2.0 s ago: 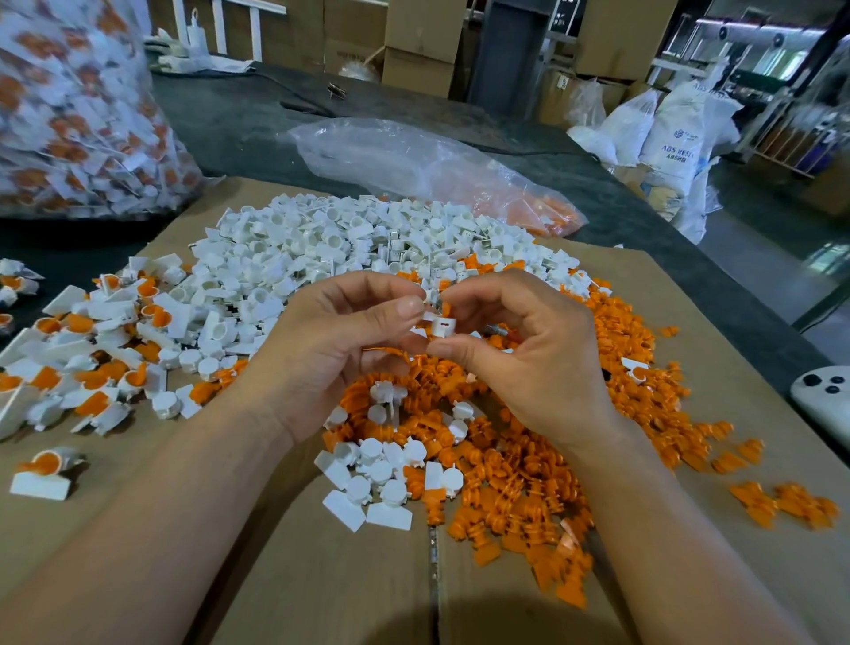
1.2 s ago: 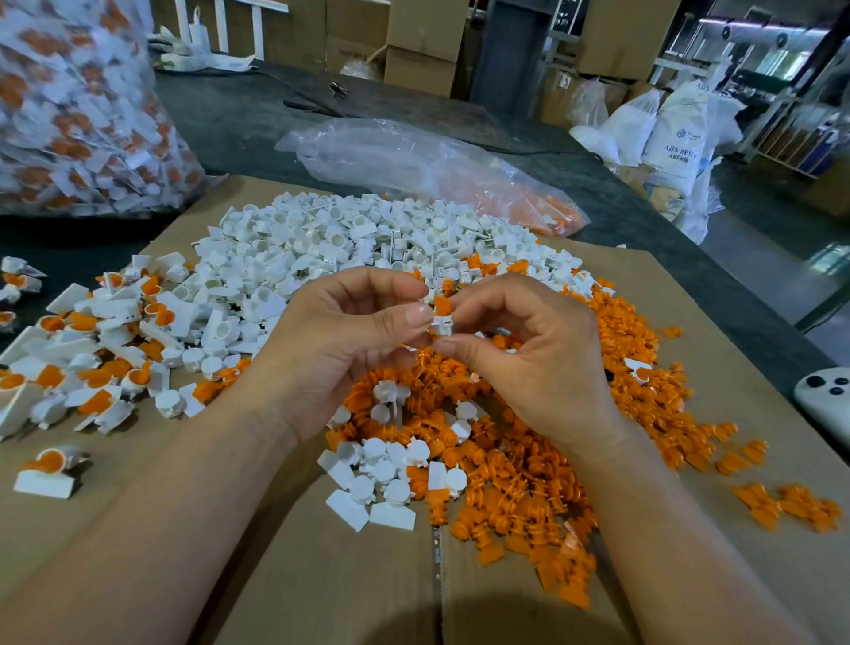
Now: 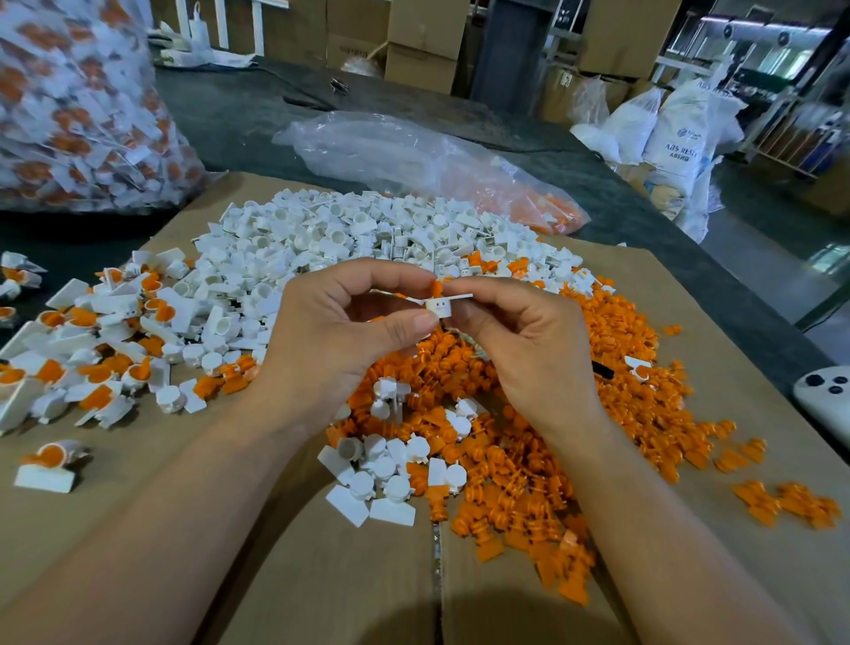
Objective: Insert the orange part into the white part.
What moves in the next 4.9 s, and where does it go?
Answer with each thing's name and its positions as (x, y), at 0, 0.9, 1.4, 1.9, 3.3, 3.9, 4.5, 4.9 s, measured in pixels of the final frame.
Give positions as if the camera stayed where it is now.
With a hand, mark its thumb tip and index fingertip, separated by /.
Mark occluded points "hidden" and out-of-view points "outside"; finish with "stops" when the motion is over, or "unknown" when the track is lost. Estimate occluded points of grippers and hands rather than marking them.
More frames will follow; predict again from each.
white plastic part: hidden hidden hidden hidden (399, 303) (405, 307) (414, 312) (419, 315)
orange plastic part: hidden hidden hidden hidden hidden hidden (460, 310) (441, 318)
right hand: (449, 301)/(442, 263) (444, 306)/(435, 275) (449, 300)/(445, 288) (465, 291)/(462, 281) (431, 371)/(430, 347) (439, 367)/(428, 355) (444, 320)/(450, 281) (431, 325)/(429, 283)

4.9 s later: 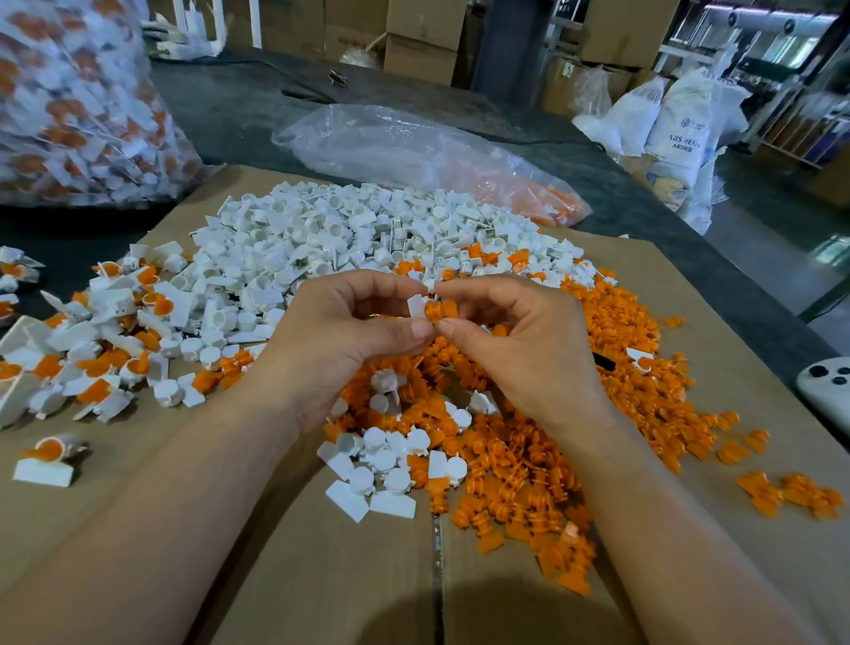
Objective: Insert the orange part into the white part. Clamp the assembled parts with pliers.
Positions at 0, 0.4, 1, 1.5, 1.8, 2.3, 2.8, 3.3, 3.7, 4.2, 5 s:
white plastic part: (418, 307) (419, 310) (415, 303) (409, 309) (416, 306) (412, 309) (406, 307) (408, 304) (407, 306) (395, 300) (394, 300)
orange plastic part: (441, 310) (440, 311) (436, 308) (426, 318) (431, 312) (428, 318) (424, 317) (426, 317) (425, 319) (412, 310) (410, 309)
pliers with wrapped handle: (603, 360) (603, 360) (603, 360) (603, 360) (603, 360) (603, 360) (603, 360) (603, 360) (603, 360) (603, 360) (487, 334)
left hand: (430, 336)/(432, 295) (431, 340)/(433, 300) (428, 331)/(443, 303) (422, 328)/(436, 305) (420, 326)/(431, 298) (431, 328)/(431, 306) (421, 323)/(417, 309) (426, 323)/(415, 310) (422, 325)/(418, 316) (410, 316)/(394, 302) (411, 314)/(394, 302)
right hand: (431, 318)/(429, 275) (429, 321)/(427, 279) (439, 313)/(430, 262) (423, 325)/(414, 282) (433, 312)/(429, 280) (432, 323)/(427, 294) (422, 325)/(420, 288) (419, 325)/(417, 281) (414, 328)/(418, 288) (487, 330)/(496, 292) (483, 375)/(518, 326)

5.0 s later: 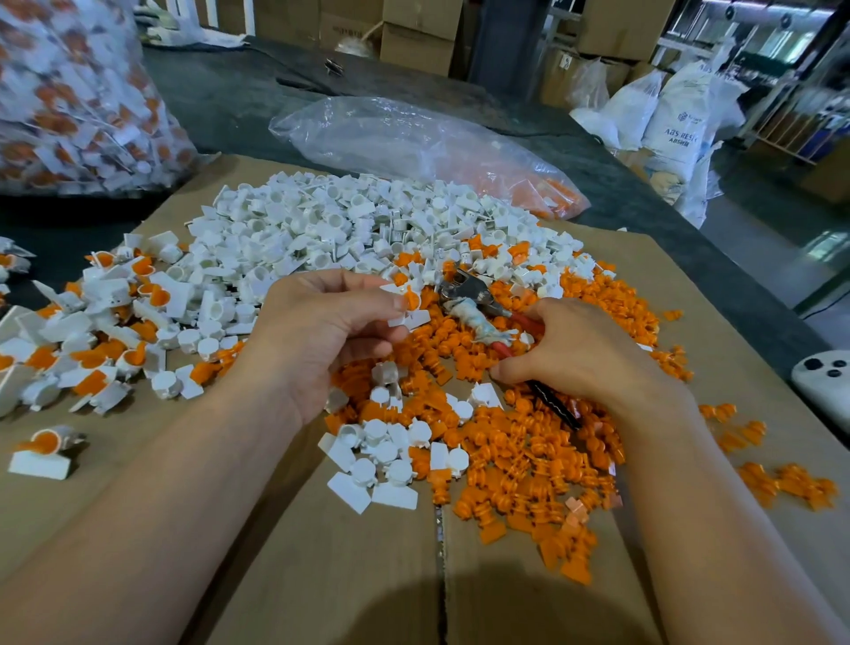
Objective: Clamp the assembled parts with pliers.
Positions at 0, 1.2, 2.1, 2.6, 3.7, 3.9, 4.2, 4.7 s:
white plastic part: (394, 291) (354, 243) (356, 240) (351, 242) (353, 243) (372, 266) (388, 279) (395, 289)
orange plastic part: (410, 301) (375, 244) (375, 241) (369, 243) (369, 245) (385, 258) (403, 277) (411, 287)
pliers with wrapped handle: (489, 326) (478, 267) (440, 295) (433, 297) (429, 299) (463, 276) (487, 277) (487, 301)
left hand: (412, 305)/(395, 293) (374, 248)/(359, 236) (375, 252)/(360, 240) (372, 250)/(355, 241) (373, 251)/(356, 248) (372, 262)/(366, 255) (386, 271)/(390, 259) (397, 282)/(398, 274)
right hand: (483, 367)/(518, 319) (462, 295)/(466, 277) (430, 321)/(443, 293) (425, 335)/(443, 321) (413, 338)/(438, 320) (438, 307)/(470, 292) (468, 307)/(508, 290) (460, 328)/(508, 290)

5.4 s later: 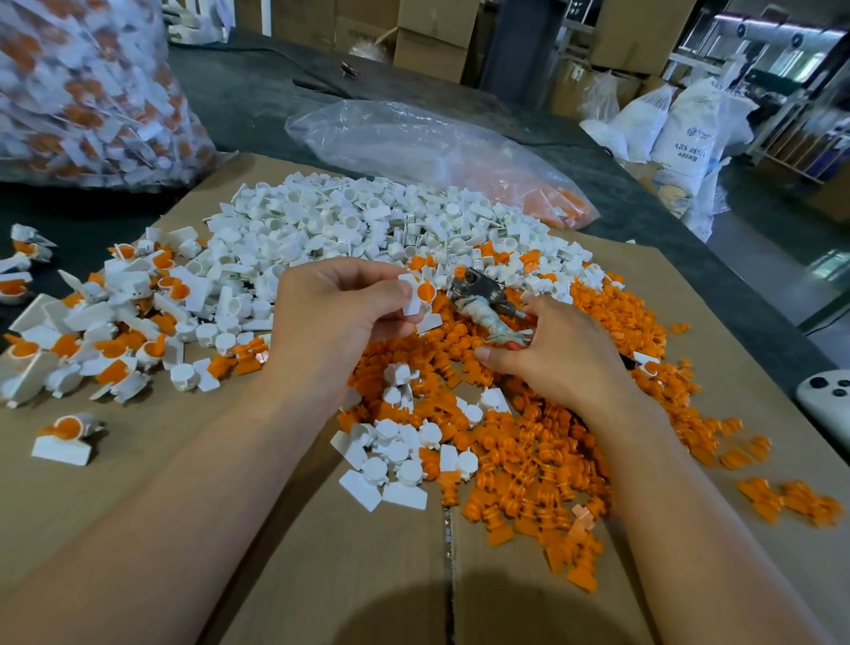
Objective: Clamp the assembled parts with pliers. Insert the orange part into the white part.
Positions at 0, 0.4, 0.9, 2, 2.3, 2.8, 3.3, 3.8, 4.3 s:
white plastic part: (410, 293) (334, 227) (135, 226) hidden hidden hidden hidden hidden hidden
orange plastic part: (426, 291) (333, 214) (110, 229) hidden hidden hidden hidden hidden hidden
pliers with wrapped handle: (494, 317) (491, 319) (494, 322) (509, 323) (507, 323) (505, 328) (620, 361) stops
white plastic part: hidden hidden hidden hidden hidden hidden (393, 276) (423, 290) (428, 301)
left hand: (411, 287)/(414, 279) (331, 240)/(325, 231) (156, 247)/(186, 226) (319, 313)/(331, 285) (312, 314)/(331, 287) (305, 315)/(341, 300) (392, 289)/(400, 250) (430, 326)/(432, 273) (431, 332)/(445, 285)
right hand: (467, 343)/(514, 300) (467, 346)/(518, 288) (466, 348)/(520, 284) (476, 343)/(521, 287) (477, 346)/(519, 287) (471, 348)/(519, 288) (483, 298)/(500, 272) (430, 371)/(440, 353) (468, 305)/(472, 299)

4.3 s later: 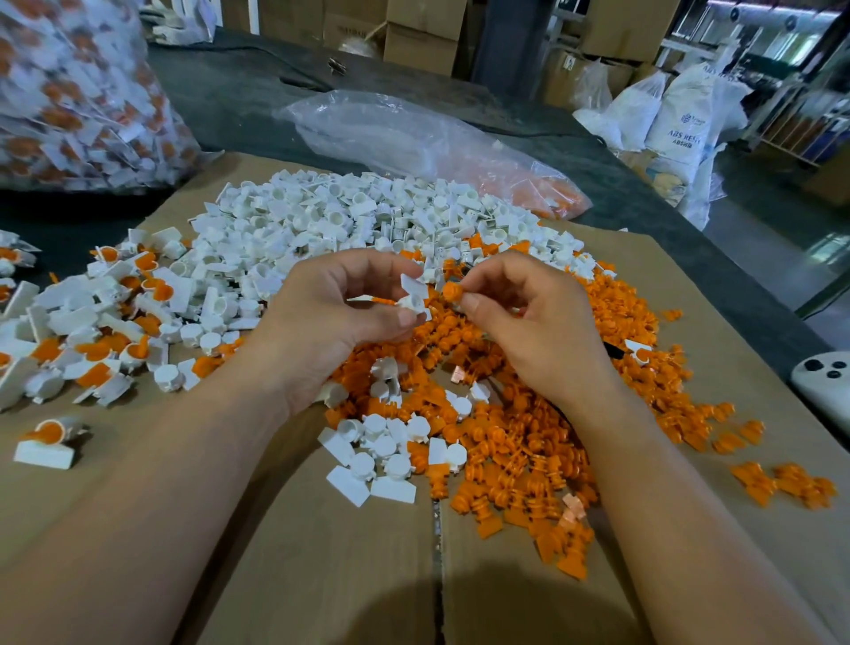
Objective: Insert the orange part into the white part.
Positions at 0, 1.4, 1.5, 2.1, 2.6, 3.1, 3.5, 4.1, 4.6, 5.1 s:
white plastic part: (413, 293) (424, 309) (423, 309) (426, 308) (415, 307) (416, 274) (423, 271) (421, 287) (409, 285) (411, 291)
orange plastic part: (453, 291) (437, 308) (437, 308) (439, 311) (433, 301) (426, 290) (436, 287) (437, 300) (426, 298) (428, 304)
left hand: (417, 324)/(429, 276) (434, 338)/(439, 297) (436, 339)/(441, 298) (442, 335)/(438, 290) (429, 325)/(432, 296) (421, 293)/(428, 254) (431, 286)/(436, 248) (431, 299)/(438, 284) (425, 302)/(424, 291) (423, 312)/(427, 299)
right hand: (455, 296)/(457, 289) (435, 308)/(435, 298) (433, 309)/(433, 299) (438, 309)/(433, 306) (436, 309)/(425, 311) (420, 300)/(429, 291) (432, 307)/(432, 271) (420, 319)/(427, 275) (425, 305)/(437, 250) (432, 308)/(433, 269)

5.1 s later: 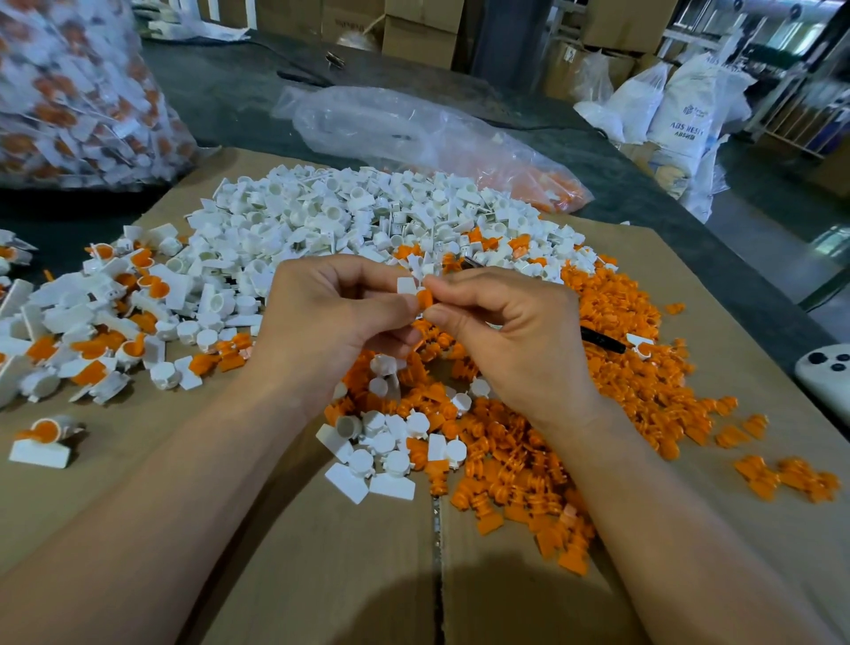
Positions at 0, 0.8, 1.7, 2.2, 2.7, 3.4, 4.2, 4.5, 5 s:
left hand: (420, 308)/(424, 293) (415, 310)/(410, 300) (414, 307)/(407, 297) (417, 304)/(413, 296) (421, 300)/(416, 291) (420, 308)/(415, 298) stops
right hand: (429, 303)/(430, 264) (420, 311)/(421, 256) (418, 308)/(420, 255) (417, 308)/(422, 255) (417, 310)/(452, 248) (418, 310)/(430, 249) stops

